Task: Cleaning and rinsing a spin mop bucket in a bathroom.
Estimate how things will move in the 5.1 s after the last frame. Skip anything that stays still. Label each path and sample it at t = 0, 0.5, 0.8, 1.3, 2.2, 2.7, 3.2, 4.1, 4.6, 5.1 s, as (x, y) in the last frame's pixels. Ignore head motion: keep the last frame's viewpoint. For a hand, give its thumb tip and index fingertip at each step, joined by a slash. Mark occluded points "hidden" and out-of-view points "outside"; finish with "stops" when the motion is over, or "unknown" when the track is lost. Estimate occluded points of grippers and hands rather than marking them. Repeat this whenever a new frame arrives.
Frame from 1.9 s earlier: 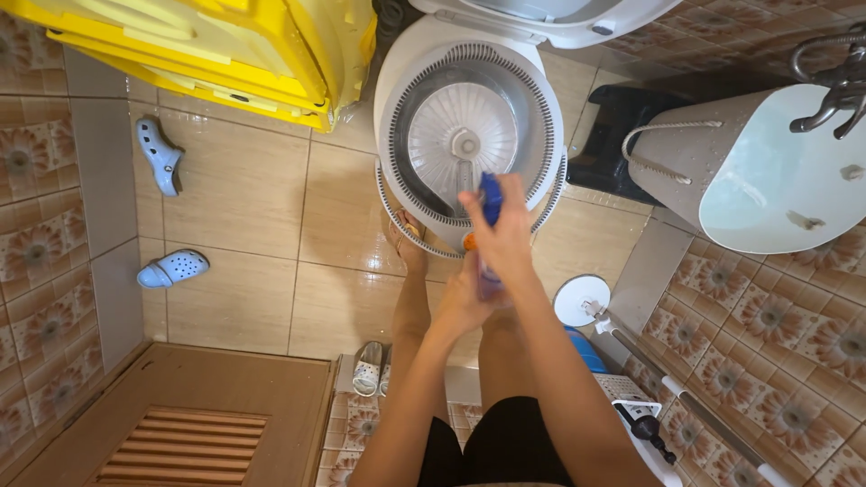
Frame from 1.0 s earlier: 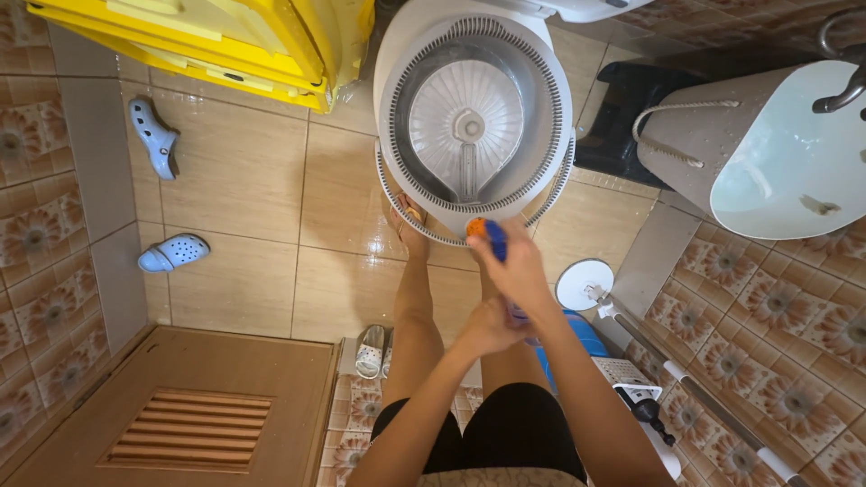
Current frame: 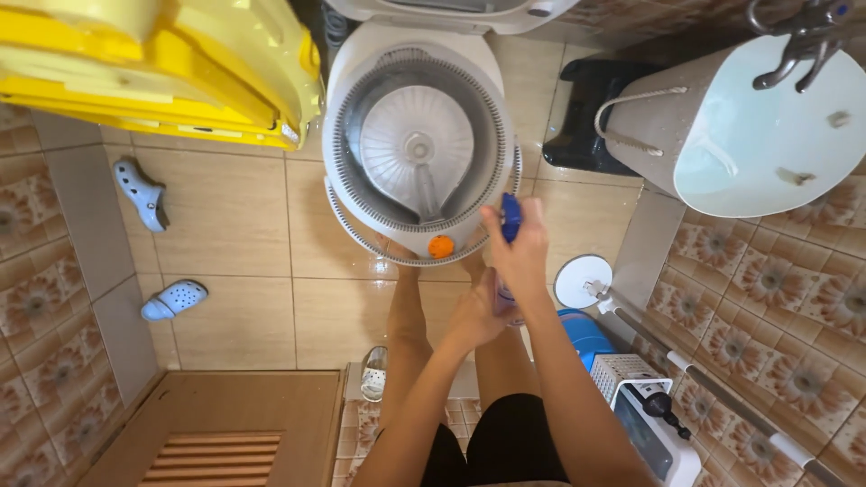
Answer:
spray bottle with blue trigger: (507, 257) (504, 221) (520, 218) (604, 166) (554, 108) hidden hidden hidden hidden hidden
yellow duck folding baby bathtub: (162, 68) (162, 68) (162, 68) (162, 68) (162, 68) outside outside (25, 138) outside (1, 146)
left hand: (523, 313)/(501, 272) (532, 276)/(518, 248) (559, 261)/(549, 244) (588, 180)/(569, 135) (477, 123)/(474, 86) outside unknown
right hand: (484, 209)/(506, 216) (475, 186)/(505, 181) (489, 186)/(517, 178) (604, 143)/(613, 138) (552, 94)/(565, 67) outside outside outside outside (27, 110)/(39, 92)

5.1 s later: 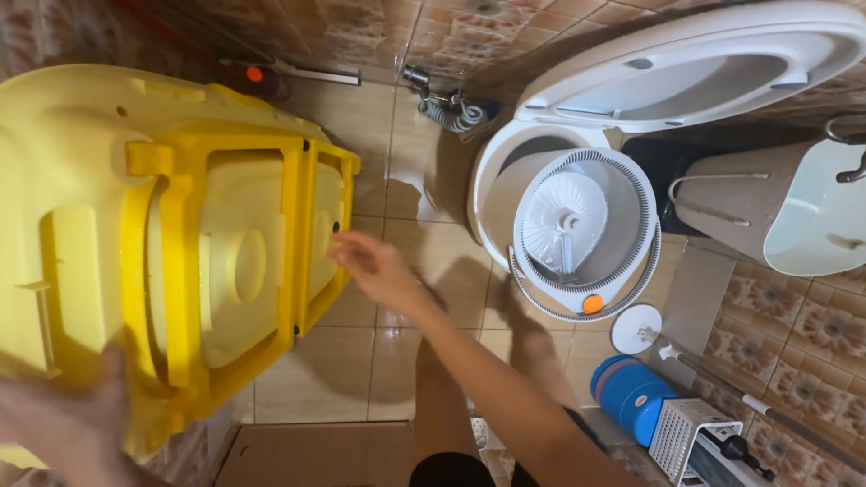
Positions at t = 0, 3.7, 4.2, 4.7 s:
yellow duck folding baby bathtub: (162, 257) (161, 262) (181, 235) (207, 234)
dark-handled scrub brush with white bristles: hidden (422, 117) (394, 165) (536, 233)
left hand: (114, 342)/(18, 364) (131, 337)/(3, 323) (143, 275)/(21, 263) (360, 241)/(316, 206)
right hand: (339, 256)/(333, 238) (429, 127)/(426, 126) (418, 193)/(420, 173) (539, 271)/(536, 260)

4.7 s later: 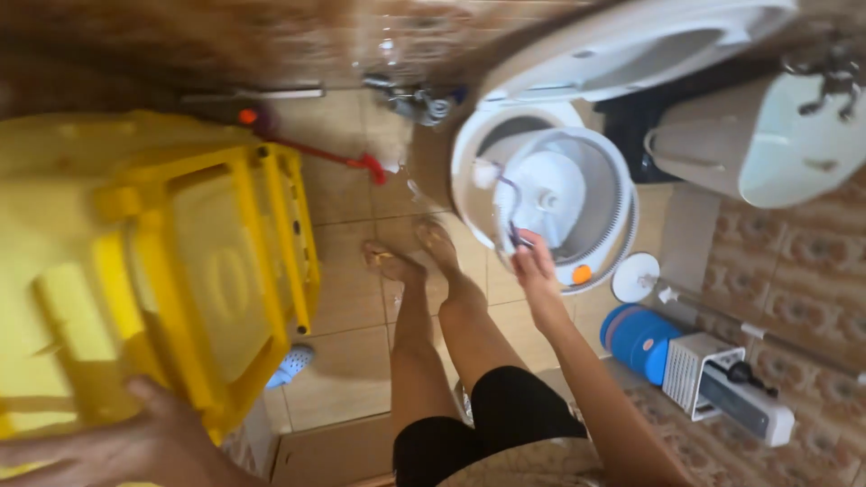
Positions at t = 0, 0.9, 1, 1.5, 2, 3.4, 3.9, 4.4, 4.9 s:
yellow duck folding baby bathtub: (142, 284) (304, 267) stops
dark-handled scrub brush with white bristles: (511, 210) (518, 195) (517, 200) (538, 150) (511, 172) (544, 246) (532, 246) (527, 241) (535, 250)
left hand: (290, 265)/(224, 239) (523, 188)/(517, 165) stops
right hand: (521, 251)/(517, 239) (513, 207)/(505, 196) (514, 205)/(504, 197) (529, 159)/(532, 150) (513, 181)/(512, 182) (561, 255)/(549, 252) (551, 252)/(536, 249) (549, 246)/(527, 240) (557, 255)/(556, 256)

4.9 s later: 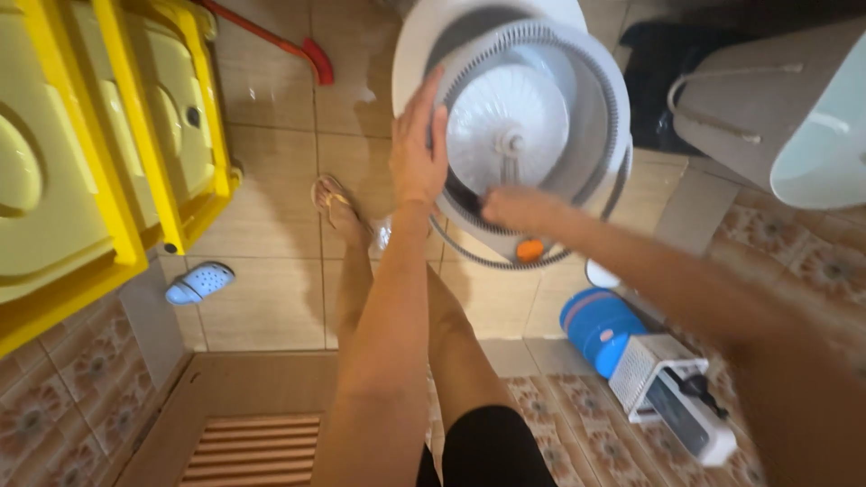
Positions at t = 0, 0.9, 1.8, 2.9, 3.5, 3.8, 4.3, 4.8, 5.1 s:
dark-handled scrub brush with white bristles: (476, 204) (489, 177) (567, 76) (562, 189) (534, 201) (586, 149) (524, 206) (483, 199) (466, 187)
right hand: (501, 216)/(501, 217) (484, 189)/(490, 184) (569, 102)/(568, 53) (584, 187)/(583, 183) (548, 200)/(545, 197) (598, 184)/(600, 179) (544, 212)/(544, 200) (497, 212)/(498, 214) (474, 201)/(482, 205)

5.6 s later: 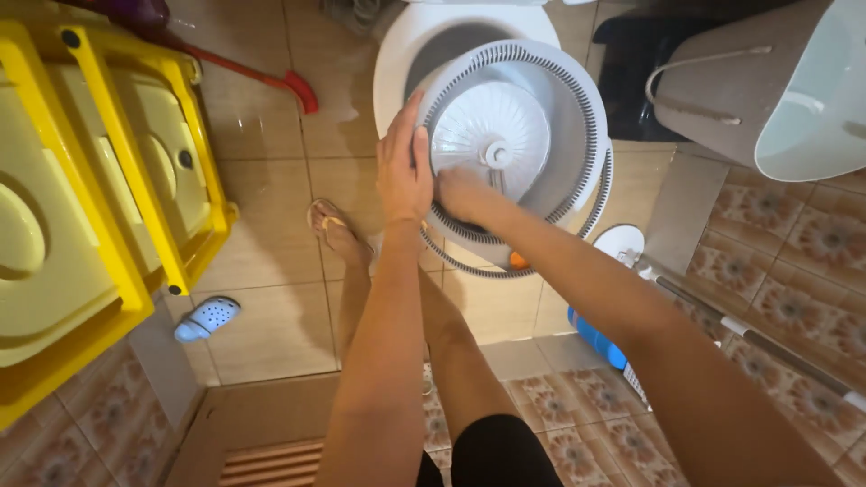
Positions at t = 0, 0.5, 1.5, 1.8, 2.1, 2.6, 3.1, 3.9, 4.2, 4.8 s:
dark-handled scrub brush with white bristles: (440, 189) (440, 168) (439, 118) (482, 75) (501, 78) (464, 118) (442, 183) (480, 215) (519, 201) (552, 191)
right hand: (437, 190)/(442, 193) (427, 178)/(429, 177) (450, 101)/(441, 95) (498, 82)/(499, 78) (501, 80)/(498, 77) (458, 106)/(460, 113) (453, 192)/(444, 186) (510, 218)/(496, 215) (538, 219)/(523, 207) (556, 187)/(560, 183)

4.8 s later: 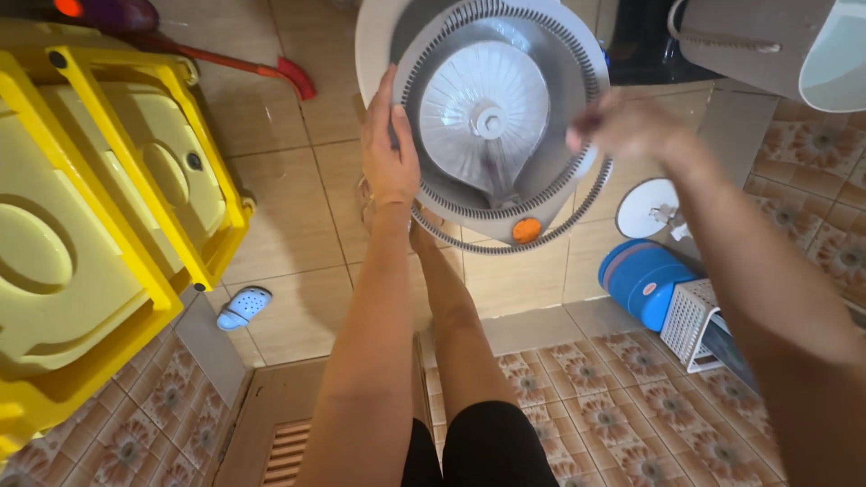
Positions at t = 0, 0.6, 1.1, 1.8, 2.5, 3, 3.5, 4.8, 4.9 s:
dark-handled scrub brush with white bristles: (566, 153) (565, 135) (550, 149) (528, 185) (582, 142) (575, 97) (585, 73) (473, 94) (460, 144)
grey spin mop bucket with orange plug: (501, 112) (501, 106) (504, 108) (502, 109) (493, 101) (485, 107) (482, 104) (500, 108) (493, 100)
right hand: (569, 148)/(574, 143) (579, 136)/(579, 127) (561, 143)/(563, 135) (535, 173)/(539, 158) (596, 157)/(601, 137) (582, 109)/(583, 87) (588, 91)/(591, 65) (482, 134)/(471, 135) (467, 171)/(457, 150)

